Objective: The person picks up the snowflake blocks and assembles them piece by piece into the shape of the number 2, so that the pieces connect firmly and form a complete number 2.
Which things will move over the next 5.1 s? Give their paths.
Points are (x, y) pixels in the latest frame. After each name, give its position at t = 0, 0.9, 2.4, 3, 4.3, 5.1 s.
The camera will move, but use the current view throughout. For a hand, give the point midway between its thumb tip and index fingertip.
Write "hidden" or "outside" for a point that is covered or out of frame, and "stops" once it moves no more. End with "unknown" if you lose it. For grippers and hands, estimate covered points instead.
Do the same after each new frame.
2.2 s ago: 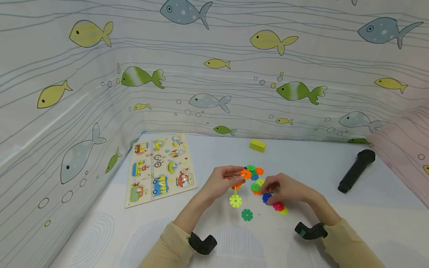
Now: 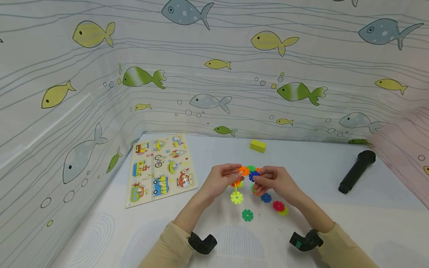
dark blue snowflake block: (254, 176) (250, 175) (249, 178) (248, 178) (245, 174) (245, 175)
right hand: (250, 180) (248, 180) (248, 183) (246, 184) (240, 203) (240, 215)

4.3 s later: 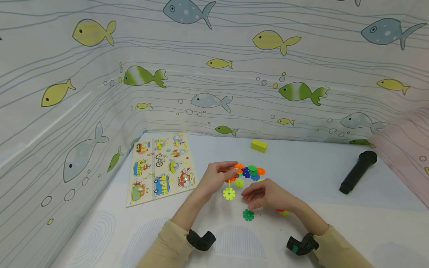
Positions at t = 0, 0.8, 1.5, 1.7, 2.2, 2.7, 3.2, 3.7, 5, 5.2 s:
dark green snowflake block: (248, 214) (248, 213) (247, 196) (247, 191) (249, 188) (249, 184) (250, 183) (250, 181) stops
right hand: (241, 203) (241, 215) (244, 196) (244, 190) (246, 186) (245, 183) stops

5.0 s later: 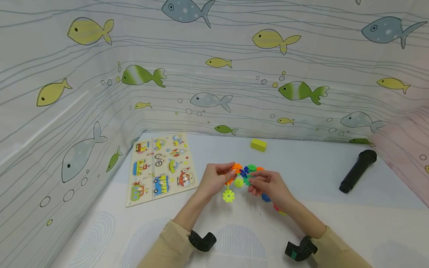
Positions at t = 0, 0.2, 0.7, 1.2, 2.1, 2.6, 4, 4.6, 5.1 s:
orange and yellow snowflake block chain: (231, 181) (231, 181) (231, 179) (229, 173) (246, 152) (240, 156) (234, 156) (237, 156) (239, 157)
dark blue snowflake block: (243, 174) (244, 174) (243, 176) (244, 178) (256, 164) (250, 168) (245, 167) (247, 169) (249, 168)
dark green snowflake block: (247, 180) (247, 181) (245, 183) (246, 186) (252, 171) (247, 175) (243, 173) (244, 174) (246, 175)
light green snowflake block: (257, 189) (257, 189) (257, 189) (257, 189) (257, 189) hidden (256, 187) (255, 187) (245, 188)
left hand: (231, 169) (232, 169) (232, 168) (233, 167) (237, 174) (241, 173) (237, 172) (237, 172) (240, 173)
right hand: (245, 180) (245, 180) (243, 182) (243, 185) (250, 174) (246, 179) (251, 186) (248, 188) (242, 190)

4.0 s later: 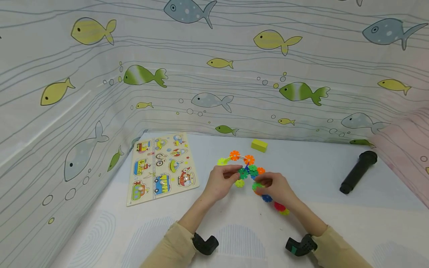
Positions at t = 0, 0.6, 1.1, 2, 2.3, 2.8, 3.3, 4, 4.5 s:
light green snowflake block: (257, 187) (255, 187) (245, 188) (244, 186) (245, 186) (247, 182) stops
left hand: (237, 172) (238, 173) (241, 173) stops
right hand: (251, 186) (249, 188) (243, 191) (240, 190) (241, 189) (238, 188) (237, 187) (237, 187) (246, 180)

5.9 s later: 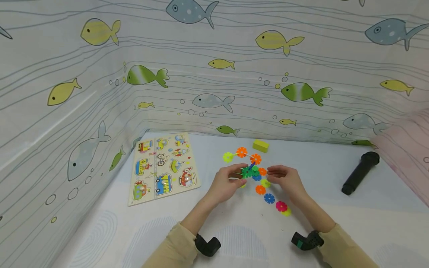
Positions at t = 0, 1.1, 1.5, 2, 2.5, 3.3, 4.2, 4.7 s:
yellow snowflake block: (265, 183) (265, 183) (266, 182) (257, 180) (247, 185) stops
right hand: (265, 173) (261, 182) (261, 182) (254, 181) (245, 188) (241, 190) stops

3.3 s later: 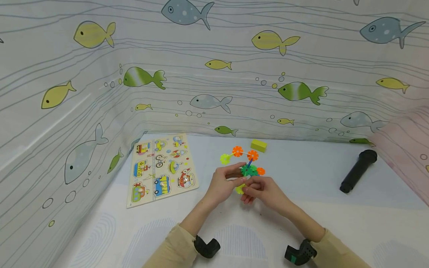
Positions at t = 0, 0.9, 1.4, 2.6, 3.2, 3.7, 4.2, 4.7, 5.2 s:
pink snowflake block: (279, 206) (279, 206) (279, 206) (279, 206) (279, 206) (279, 206) (280, 207) (272, 196) (265, 186)
medium blue snowflake block: (267, 198) (267, 198) (267, 198) (267, 198) (267, 198) (267, 198) (267, 198) (263, 197) (257, 194)
yellow snowflake block: (284, 212) (284, 212) (284, 212) (284, 212) (284, 212) (284, 212) (281, 204) (278, 196) (271, 192)
right hand: (239, 190) (238, 188) (239, 187) (240, 185) (248, 175) (255, 178) (273, 208) (266, 199) (259, 189)

